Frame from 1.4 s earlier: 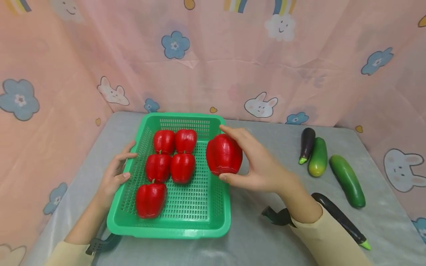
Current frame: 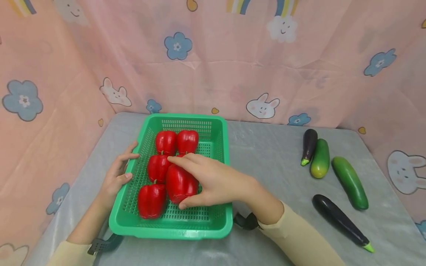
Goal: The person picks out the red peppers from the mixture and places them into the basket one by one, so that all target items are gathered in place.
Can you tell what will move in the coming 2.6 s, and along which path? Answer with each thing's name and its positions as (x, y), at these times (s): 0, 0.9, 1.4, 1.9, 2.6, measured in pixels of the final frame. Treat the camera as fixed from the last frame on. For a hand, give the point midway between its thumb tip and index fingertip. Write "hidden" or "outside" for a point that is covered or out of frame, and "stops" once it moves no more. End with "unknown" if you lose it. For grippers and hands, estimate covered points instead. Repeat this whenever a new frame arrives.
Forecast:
red bell pepper: (182, 183) (179, 202) (181, 203) stops
right hand: (183, 182) (179, 203) (181, 204) (181, 205) (178, 199)

